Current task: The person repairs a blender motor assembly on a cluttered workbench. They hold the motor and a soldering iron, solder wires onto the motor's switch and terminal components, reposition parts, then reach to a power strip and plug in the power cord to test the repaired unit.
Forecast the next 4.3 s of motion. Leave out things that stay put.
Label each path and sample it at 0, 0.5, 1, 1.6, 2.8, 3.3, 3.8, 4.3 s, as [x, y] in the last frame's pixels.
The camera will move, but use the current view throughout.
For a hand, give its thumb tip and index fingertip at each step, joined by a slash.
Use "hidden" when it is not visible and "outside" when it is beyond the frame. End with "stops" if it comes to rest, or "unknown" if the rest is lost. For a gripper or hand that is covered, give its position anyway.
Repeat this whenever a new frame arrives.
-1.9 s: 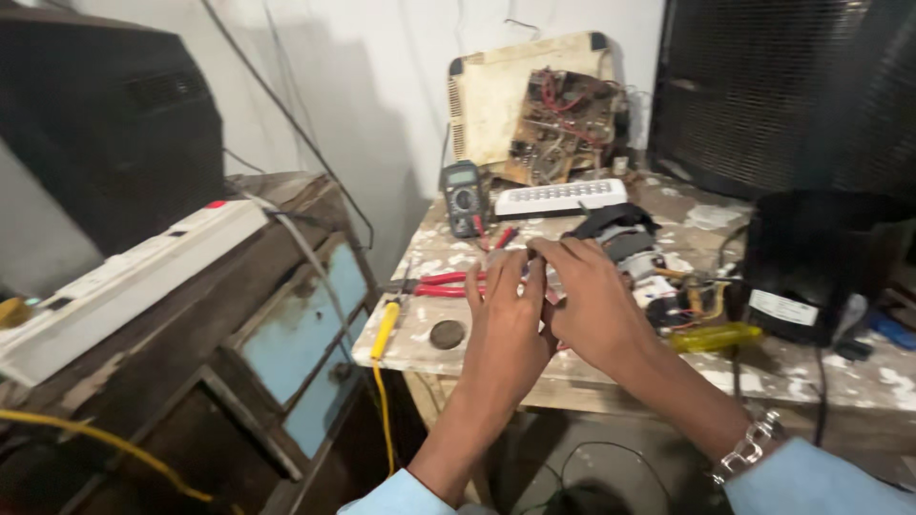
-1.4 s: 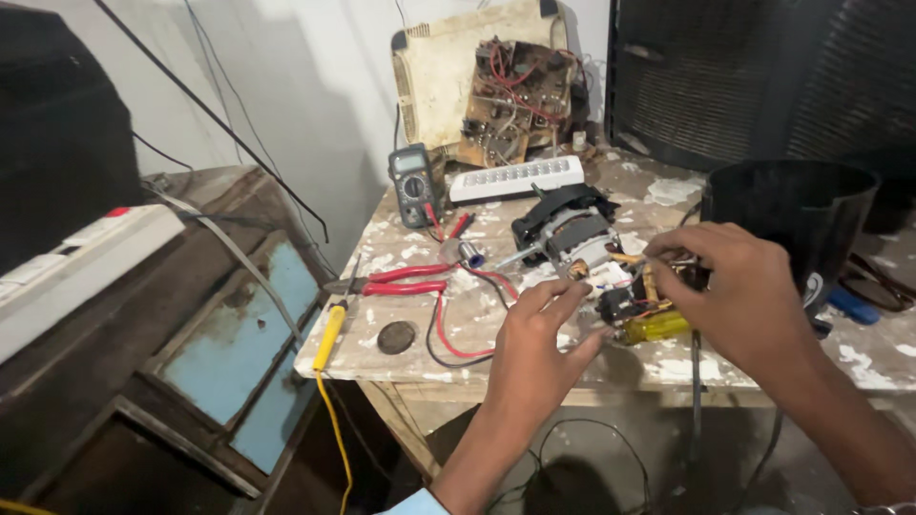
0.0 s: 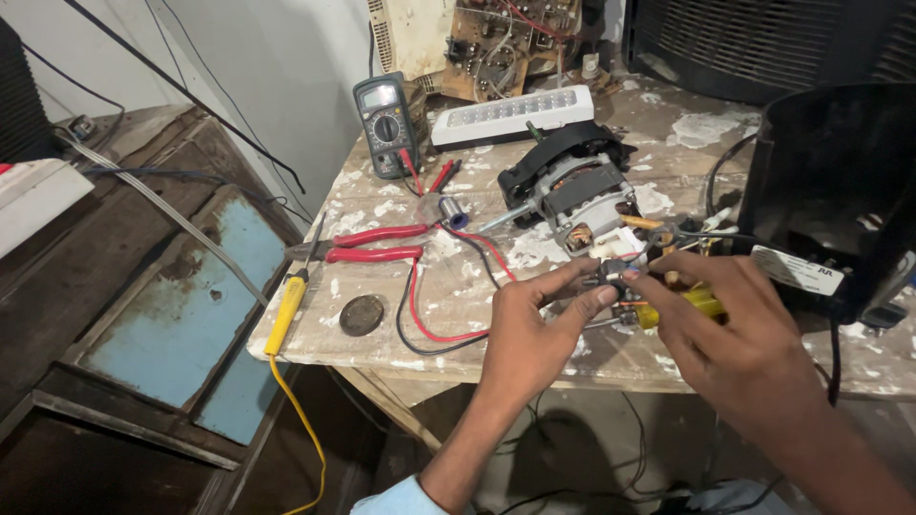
right hand: [664, 318]/[636, 277] [677, 317]/[648, 271] [681, 323]/[639, 270] [682, 329]/[633, 282] [666, 325]/[626, 280] [639, 298]/[629, 263] [643, 305]/[642, 273] [657, 296]/[662, 273]

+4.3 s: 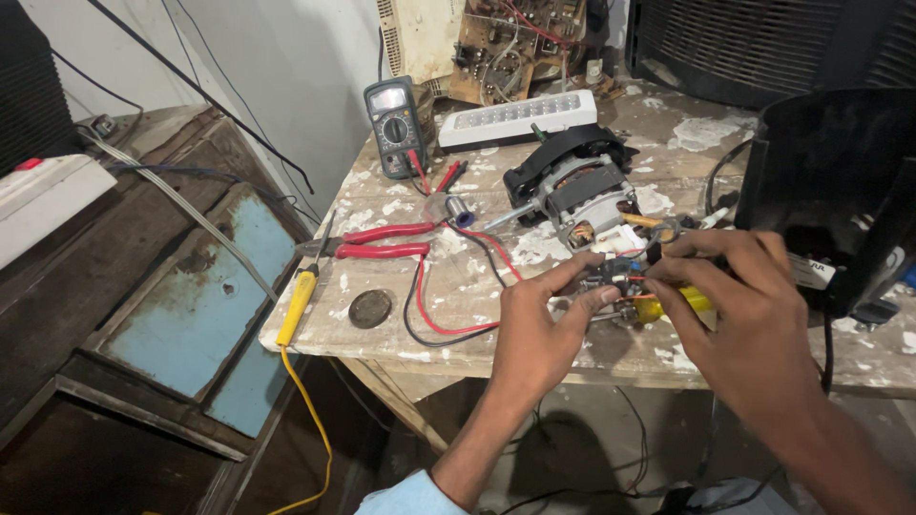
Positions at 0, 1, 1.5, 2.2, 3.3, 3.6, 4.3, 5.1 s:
black rotary switch with wires: [614, 273] [618, 277] [622, 272] [635, 279] stops
left hand: [610, 295]/[598, 259] [620, 304]/[597, 264] [623, 298]/[603, 260] [605, 309]/[591, 281] [512, 424]/[511, 403] [497, 402]/[497, 384] [566, 389]/[567, 370] [587, 291]/[578, 277]
right hand: [656, 290]/[661, 267] [705, 279]/[710, 256] [722, 317]/[725, 284] [728, 354]/[737, 330] [656, 417]/[656, 387] [605, 393]/[605, 371] [639, 377]/[644, 354] [685, 374]/[690, 351]

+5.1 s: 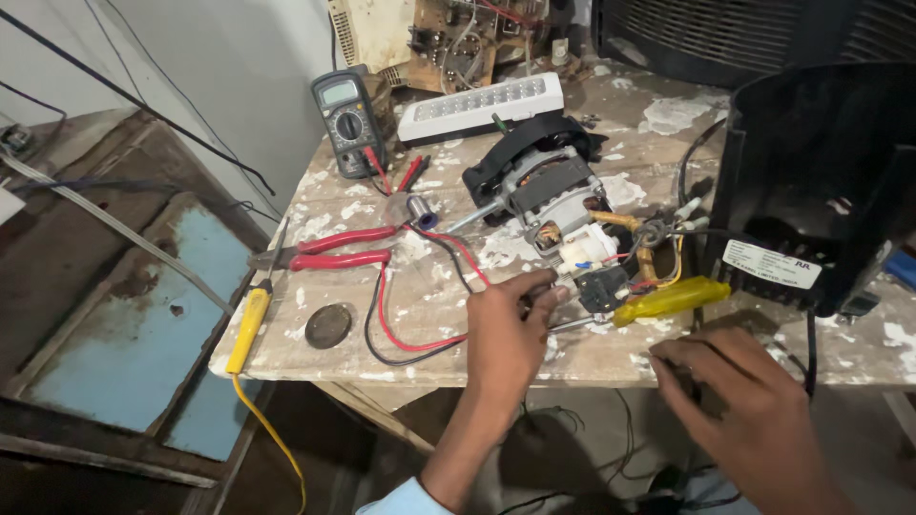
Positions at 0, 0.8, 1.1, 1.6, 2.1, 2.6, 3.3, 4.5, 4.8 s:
black rotary switch with wires: [600, 289] [599, 291] [593, 288] [614, 292] [641, 297] [665, 311] [615, 287] [616, 287] [616, 297]
left hand: [558, 294]/[549, 278] [556, 292]/[545, 273] [540, 307]/[537, 275] [557, 303]/[540, 265] [597, 305]/[567, 258] [581, 313]/[580, 288] [558, 307]/[559, 289] [588, 300]/[587, 290] [585, 319]/[573, 305]
right hand: [663, 378]/[667, 353] [675, 349]/[684, 323] [677, 350]/[683, 325] [678, 345]/[683, 324] [681, 345]/[684, 325] [642, 335]/[679, 267] [616, 314]/[611, 245] [646, 347]/[661, 279] [882, 315]/outside

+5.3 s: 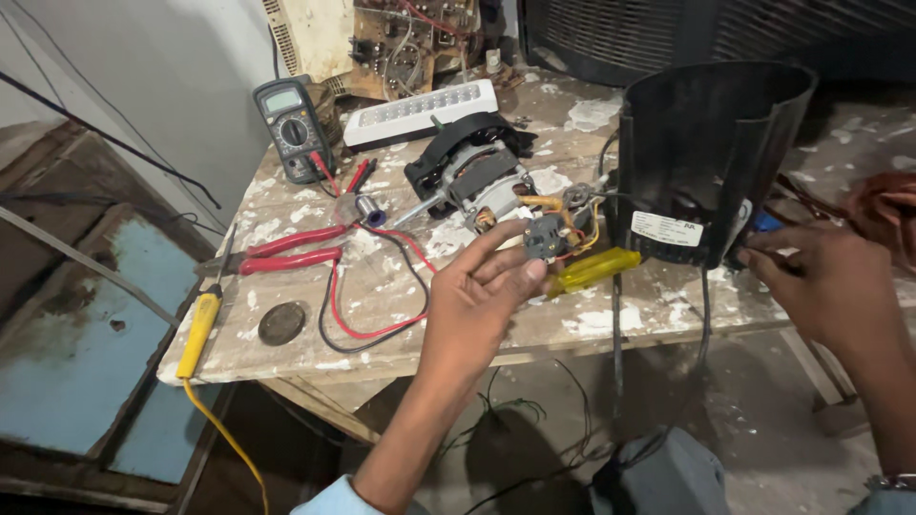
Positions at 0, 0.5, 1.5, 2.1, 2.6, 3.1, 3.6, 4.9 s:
black rotary switch with wires: [545, 237] [568, 235] [611, 242] [620, 244] [626, 246] [629, 249] [632, 254] [641, 259]
round black control knob: [740, 257] [746, 219] [626, 257] [654, 266] [651, 267] [666, 267] [666, 272] [681, 277]
left hand: [538, 268]/[527, 223] [556, 261]/[544, 227] [621, 269]/[598, 208] [622, 269]/[602, 225] [622, 275]/[604, 229] [623, 274]/[605, 231] [624, 278]/[610, 242] [624, 277]/[619, 259]
right hand: [754, 261]/[762, 243] [772, 236]/[771, 228] [646, 276]/[674, 247] [668, 282]/[692, 262] [663, 286]/[695, 259] [676, 282]/[693, 269] [689, 296]/[687, 275] [703, 296]/[707, 282]

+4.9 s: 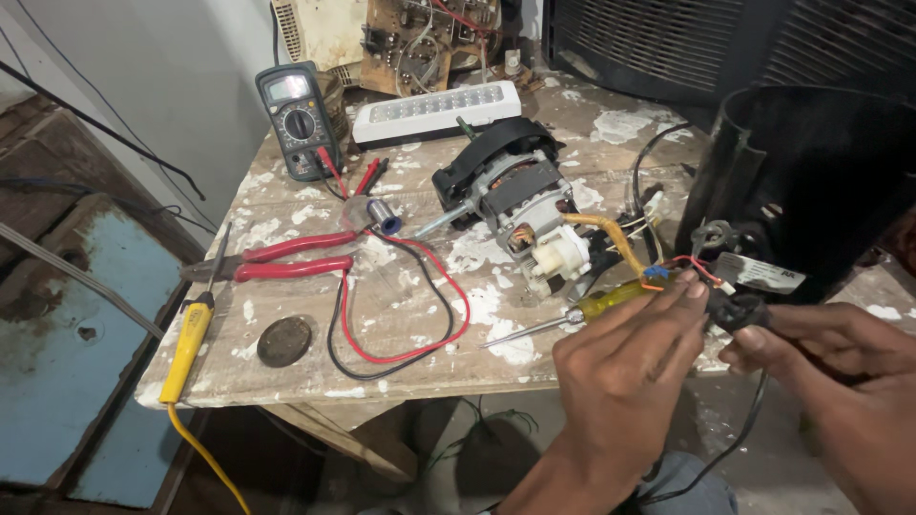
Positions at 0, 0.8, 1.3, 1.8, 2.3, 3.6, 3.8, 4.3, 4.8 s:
black rotary switch with wires: [720, 299] [712, 304] [702, 304] [702, 304] [702, 306] [706, 304] [712, 303] [705, 302] [703, 297]
round black control knob: [741, 313] [728, 328] [731, 333] [726, 335] [724, 333] [728, 331] [732, 330] [728, 328] [729, 316]
left hand: [696, 317]/[693, 297] [683, 334]/[689, 310] [683, 331]/[676, 307] [685, 332]/[672, 308] [681, 331]/[667, 314] [680, 333]/[677, 306] [683, 335]/[688, 308] [685, 330]/[682, 292] [689, 326]/[674, 300]
right hand: [756, 333]/[758, 317] [750, 346]/[723, 325] [747, 352]/[727, 326] [749, 354]/[729, 322] [735, 363]/[736, 319] [748, 346]/[725, 332] [747, 340]/[721, 344] [736, 336]/[721, 324] [732, 324]/[719, 307]

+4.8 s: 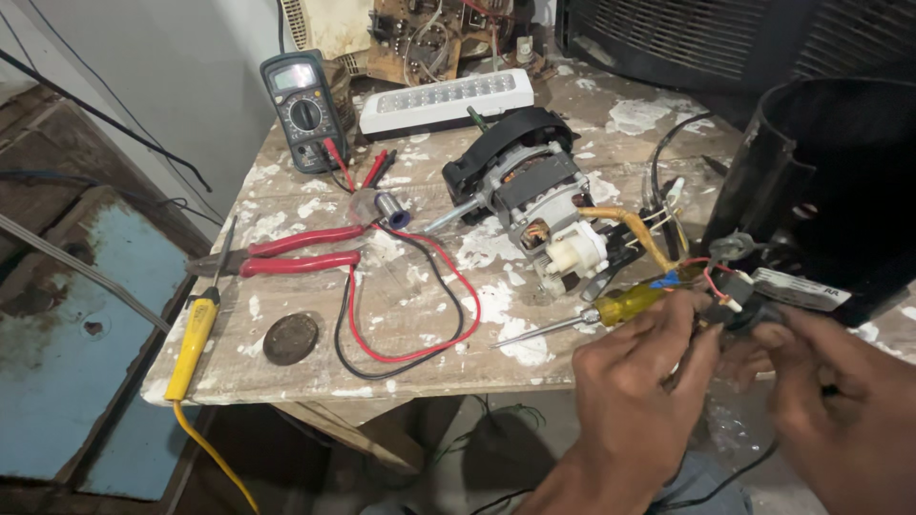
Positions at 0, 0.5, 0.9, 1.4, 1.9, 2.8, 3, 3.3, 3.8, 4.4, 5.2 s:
black rotary switch with wires: [730, 299] [719, 293] [705, 295] [698, 286] [698, 277] [681, 295] [679, 298] [679, 298] [678, 275] [662, 280] [657, 273]
round black control knob: [754, 318] [748, 309] [719, 320] [716, 309] [714, 300] [701, 318] [698, 318] [698, 318] [698, 296] [675, 301] [680, 295]
left hand: [714, 330]/[699, 302] [729, 327]/[697, 291] [717, 295]/[690, 292] [705, 294]/[678, 296] [703, 281]/[679, 287] [643, 326]/[626, 302] [642, 344]/[626, 326] [654, 356]/[634, 335] [676, 326]/[668, 262] [652, 327]/[642, 276] [643, 292]/[638, 263]
right hand: [758, 327]/[744, 308] [757, 326]/[760, 296] [713, 354]/[737, 328] [724, 358]/[749, 317] [737, 347]/[741, 303] [725, 352]/[745, 295] [731, 363]/[748, 310] [725, 373]/[758, 318] [702, 341]/[727, 301] [701, 322]/[674, 332] [675, 319]/[689, 338]

